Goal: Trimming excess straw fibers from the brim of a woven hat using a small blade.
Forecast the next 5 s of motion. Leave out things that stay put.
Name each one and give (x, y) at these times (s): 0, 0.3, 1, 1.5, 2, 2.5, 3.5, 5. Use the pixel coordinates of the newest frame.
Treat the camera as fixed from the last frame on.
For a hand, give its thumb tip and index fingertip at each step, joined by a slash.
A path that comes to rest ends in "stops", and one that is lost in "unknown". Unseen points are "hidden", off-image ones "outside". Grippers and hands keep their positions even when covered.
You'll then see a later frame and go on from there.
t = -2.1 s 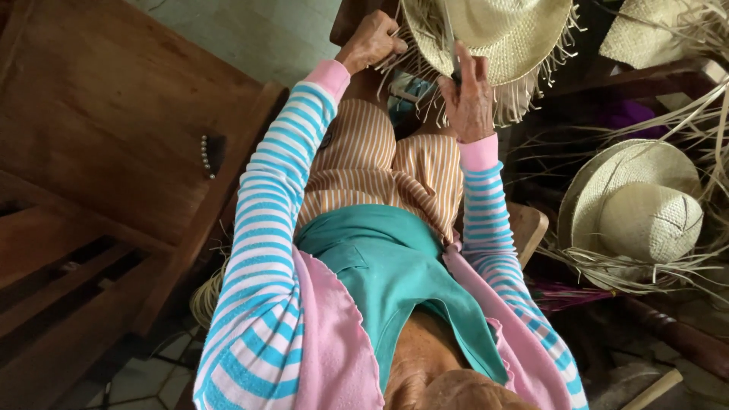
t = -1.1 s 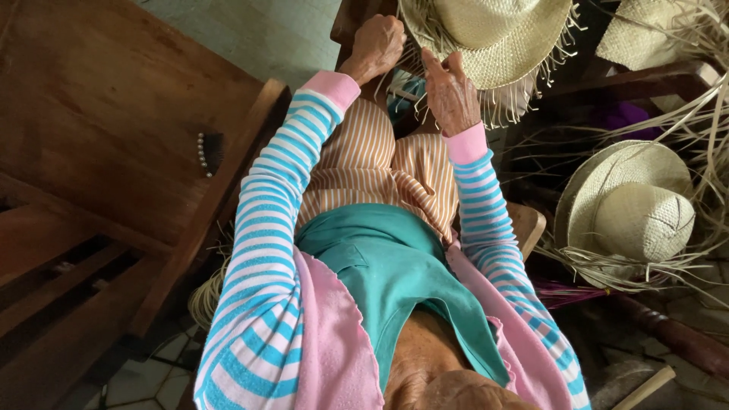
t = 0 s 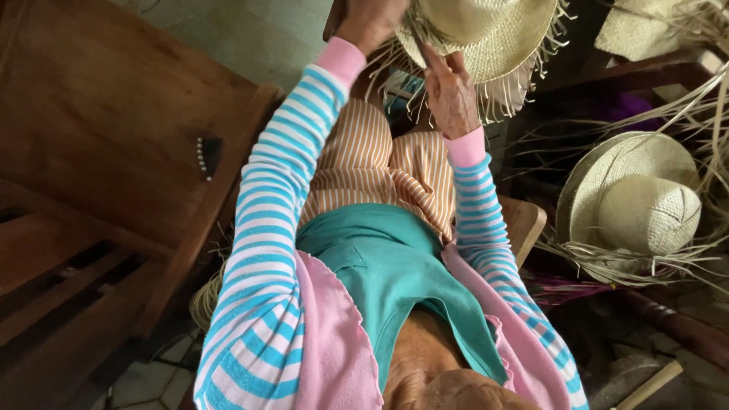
small knife with dark handle: (420, 46) (416, 62) (413, 62) (410, 57) (413, 56) (408, 65) hidden (426, 61)
left hand: (418, 10)/(411, 14) (399, 62)/(388, 54) (385, 44)/(379, 54) (414, 47)/(399, 49) (430, 22)/(442, 4) (390, 58)/(379, 57) (434, 28)/(450, 30) (395, 34)/(388, 40)
right hand: (432, 69)/(426, 44) (428, 80)/(420, 55) (427, 76)/(417, 54) (416, 65)/(406, 45) (421, 67)/(413, 44) (424, 85)/(415, 64) (409, 93)/(405, 88) (435, 79)/(425, 53)

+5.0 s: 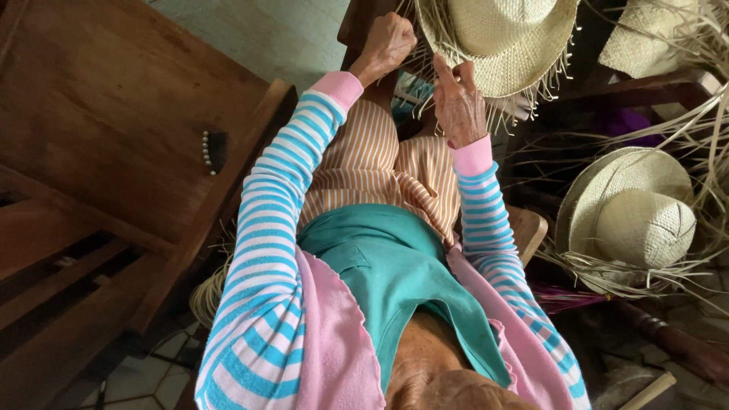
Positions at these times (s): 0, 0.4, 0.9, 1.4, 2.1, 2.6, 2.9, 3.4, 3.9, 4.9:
woven straw hat with fringed brim: (497, 30) (493, 30) (494, 32) (493, 34) (487, 34) (487, 30) (482, 31) (484, 29) (488, 30) (497, 30)
small knife with dark handle: (437, 63) (433, 62) (435, 62) (429, 63) (421, 64) (427, 68) (419, 68) (425, 61) (458, 63) (433, 66)
left hand: (405, 36)/(398, 41) (401, 36)/(394, 42) (404, 40)/(397, 43) (453, 46)/(443, 43) (400, 67)/(395, 62) (397, 52)/(387, 52) (398, 48)/(391, 54) (416, 35)/(417, 44) (416, 28)/(401, 29) (398, 39)/(392, 52)
right hand: (446, 82)/(437, 55) (442, 79)/(433, 54) (442, 79)/(437, 54) (426, 45)/(441, 36) (433, 89)/(428, 64) (437, 86)/(430, 62) (431, 83)/(423, 61) (422, 70)/(420, 62) (455, 96)/(476, 47) (442, 85)/(435, 57)

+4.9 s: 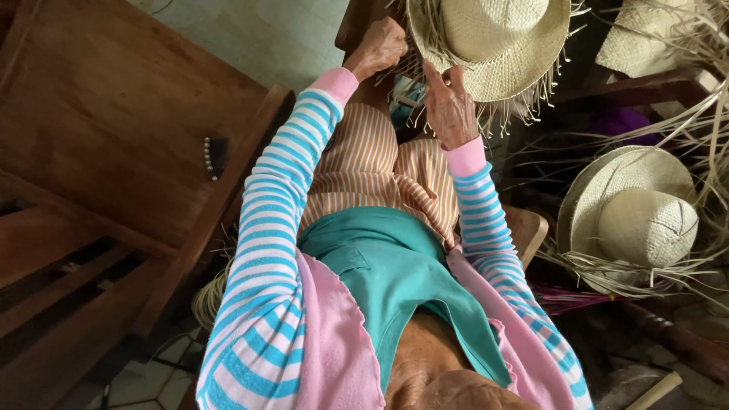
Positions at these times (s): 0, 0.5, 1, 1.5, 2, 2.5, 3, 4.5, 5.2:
small knife with dark handle: (426, 68) (420, 66) (415, 55) (423, 72) (417, 69) (422, 67) (424, 67) (426, 48) (421, 68)
left hand: (393, 43)/(388, 56) (390, 45)/(386, 54) (411, 41)/(400, 52) (472, 27)/(457, 28) (401, 64)/(397, 66) (397, 50)/(390, 61) (396, 45)/(390, 57) unknown
right hand: (436, 86)/(428, 59) (430, 84)/(424, 59) (426, 73)/(414, 48) (428, 76)/(422, 69) (433, 90)/(423, 67) (434, 85)/(426, 62) (433, 83)/(427, 58) (429, 73)/(427, 47) (433, 85)/(425, 63)

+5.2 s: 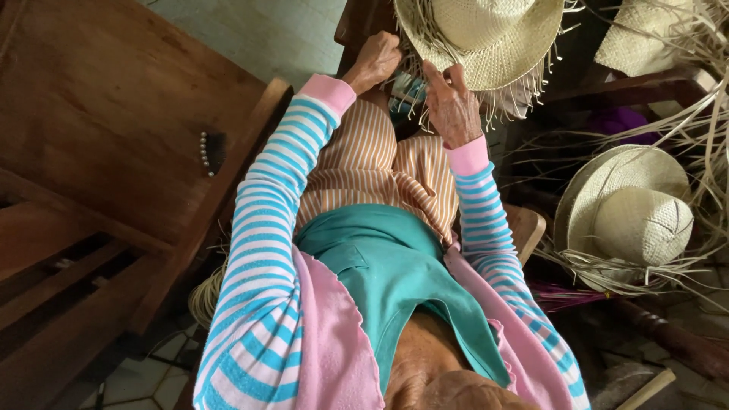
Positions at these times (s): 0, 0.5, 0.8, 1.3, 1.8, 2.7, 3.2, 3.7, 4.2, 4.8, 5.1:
small knife with dark handle: (424, 67) (422, 67) (424, 67) (415, 59) (419, 57) (427, 54) (432, 61) (422, 61) (427, 57) (434, 53) (423, 70)
left hand: (395, 54)/(388, 56) (394, 54)/(387, 58) (398, 50)/(389, 61) (396, 48)/(389, 58) (482, 43)/(479, 25) (406, 42)/(394, 44) (397, 39)/(392, 48) (400, 39)/(396, 49) (492, 47)/(518, 28) (402, 54)/(392, 49) (400, 58)/(397, 62)
right hand: (436, 85)/(428, 63) (425, 82)/(429, 62) (436, 84)/(428, 62) (427, 76)/(418, 55) (422, 81)/(423, 89) (436, 80)/(435, 50) (437, 78)/(433, 51) (432, 75)/(424, 52) (431, 67)/(426, 55) (442, 82)/(442, 57) (433, 94)/(428, 69)

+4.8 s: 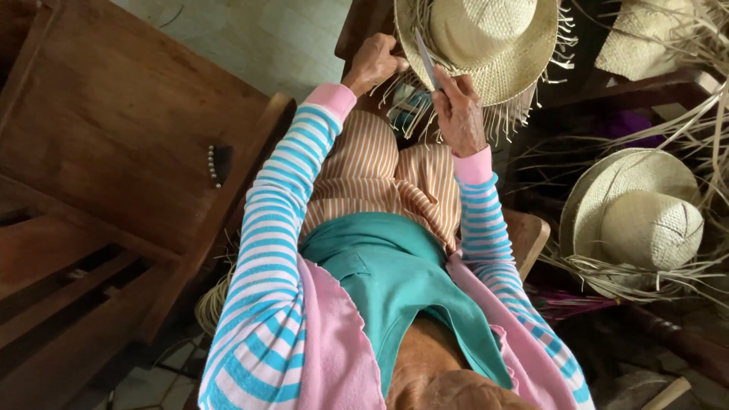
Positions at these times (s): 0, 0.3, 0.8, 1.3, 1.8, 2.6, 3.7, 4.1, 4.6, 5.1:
small knife with dark handle: (428, 63) (419, 80) (419, 79) (411, 75) (417, 78) (425, 84) (420, 72) (424, 83) stops
left hand: (400, 65)/(390, 60) (398, 68)/(394, 73) (396, 60)/(387, 69) (396, 66)/(391, 66) (474, 45)/(492, 42) (401, 76)/(392, 71) (412, 64)/(413, 63) (473, 39)/(464, 20) (400, 73)/(396, 80) (391, 69)/(385, 78)
right hand: (438, 91)/(437, 67) (430, 102)/(423, 78) (426, 97)/(423, 74) (422, 93)/(417, 72) (417, 89)/(416, 93) (437, 101)/(432, 81) (424, 79)/(417, 67) (431, 88)/(428, 79) (432, 102)/(427, 81) (432, 104)/(425, 81)

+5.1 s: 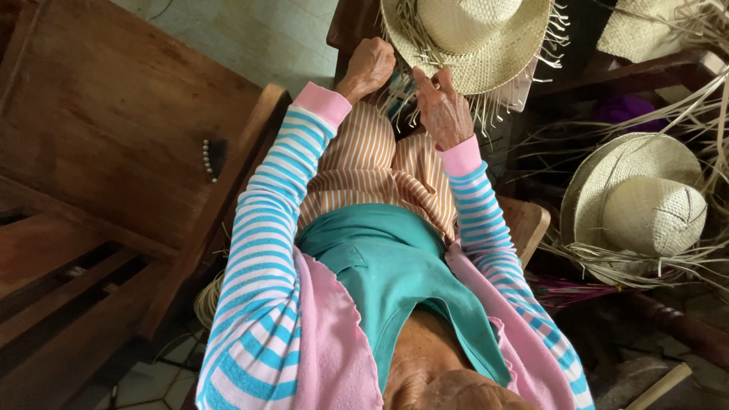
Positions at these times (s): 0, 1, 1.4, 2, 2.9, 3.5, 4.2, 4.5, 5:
small knife with dark handle: (413, 73) (452, 80) (431, 45) (417, 61) (434, 58) (445, 56) (416, 60) (414, 57) (401, 49)
left hand: (385, 58)/(379, 67) (383, 41)/(380, 54) (393, 58)/(377, 49) (390, 46)/(383, 52) (439, 37)/(436, 24) (393, 54)/(384, 54) (387, 43)/(380, 53) stops
right hand: (426, 92)/(418, 69) (449, 97)/(458, 60) (430, 73)/(437, 45) (430, 79)/(418, 55) (412, 65)/(415, 62) (446, 84)/(458, 48) (432, 75)/(417, 53) (430, 69)/(417, 50) (418, 65)/(408, 47)

